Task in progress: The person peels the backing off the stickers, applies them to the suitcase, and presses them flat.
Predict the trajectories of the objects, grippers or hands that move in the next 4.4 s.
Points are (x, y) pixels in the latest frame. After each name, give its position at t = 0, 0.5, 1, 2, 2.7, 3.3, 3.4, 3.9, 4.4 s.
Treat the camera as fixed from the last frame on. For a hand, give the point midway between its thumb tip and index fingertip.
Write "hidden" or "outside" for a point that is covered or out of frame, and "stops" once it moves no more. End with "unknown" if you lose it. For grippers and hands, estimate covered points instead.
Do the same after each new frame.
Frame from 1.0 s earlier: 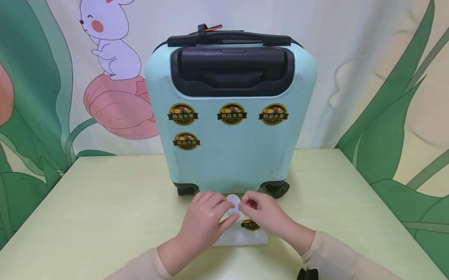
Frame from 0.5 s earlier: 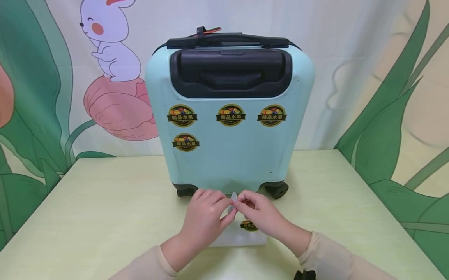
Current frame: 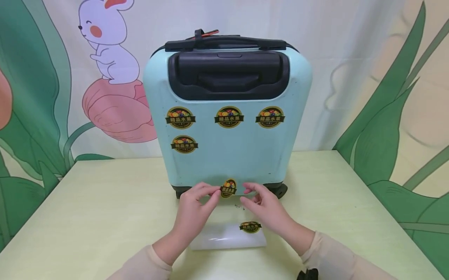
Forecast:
oval black and gold fruit sticker: (229, 188) (230, 186) (229, 177) (224, 146) stops
left hand: (222, 187) (222, 186) (218, 179) (215, 164) (216, 160) (217, 110) (218, 113) (217, 122) (217, 123)
right hand: (239, 189) (240, 186) (241, 179) (236, 151) (236, 149) (237, 149) (237, 149) (237, 149) (235, 159)

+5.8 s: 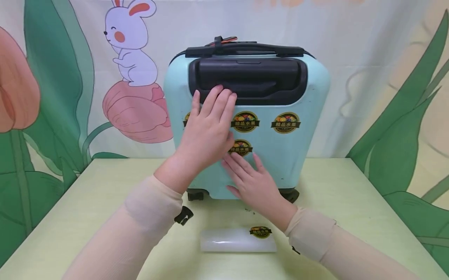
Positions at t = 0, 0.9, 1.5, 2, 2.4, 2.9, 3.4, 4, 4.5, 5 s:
right hand: (227, 170) (245, 164) (230, 160) (237, 160) (231, 159) (229, 163) (238, 158) (239, 165) (238, 169) (245, 165)

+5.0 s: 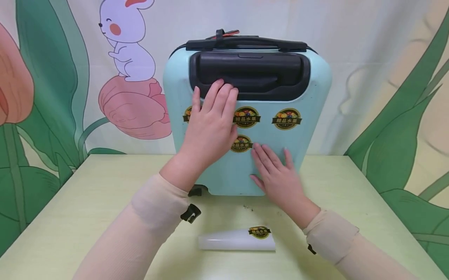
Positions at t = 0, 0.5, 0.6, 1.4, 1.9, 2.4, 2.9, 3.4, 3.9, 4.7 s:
oval black and gold fruit sticker: (260, 232) (260, 232) (260, 232) (260, 232) (260, 232) (259, 228) (259, 213) (256, 211) (256, 210) (266, 211)
curled white backing sheet: (237, 241) (237, 241) (237, 241) (237, 241) (237, 241) (239, 240) (236, 231) (246, 243) (245, 241) (232, 224)
right hand: (245, 161) (225, 159) (227, 157) (256, 190) (265, 215) (264, 209) (262, 205) (254, 215) (259, 214) (272, 204)

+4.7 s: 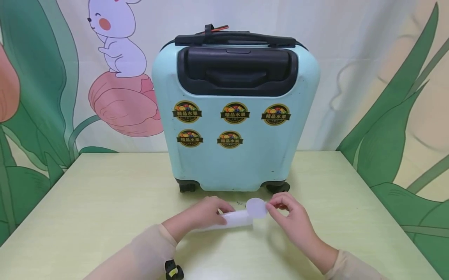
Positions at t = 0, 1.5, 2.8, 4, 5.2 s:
oval black and gold fruit sticker: (257, 208) (258, 173) (266, 142) stops
curled white backing sheet: (223, 221) (220, 230) stops
left hand: (231, 209) (244, 174) (250, 121) (252, 120) (249, 116)
right hand: (264, 201) (266, 175) (274, 147) (273, 154) (263, 160)

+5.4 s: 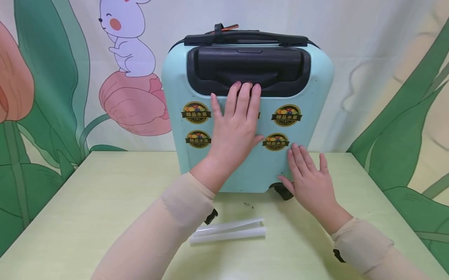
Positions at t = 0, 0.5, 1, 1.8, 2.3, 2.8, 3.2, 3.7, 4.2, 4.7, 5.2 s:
right hand: (277, 162) (267, 158) (264, 159) (269, 154) (258, 157) (273, 152) (258, 155) (265, 153) (256, 158) (266, 155) (262, 162)

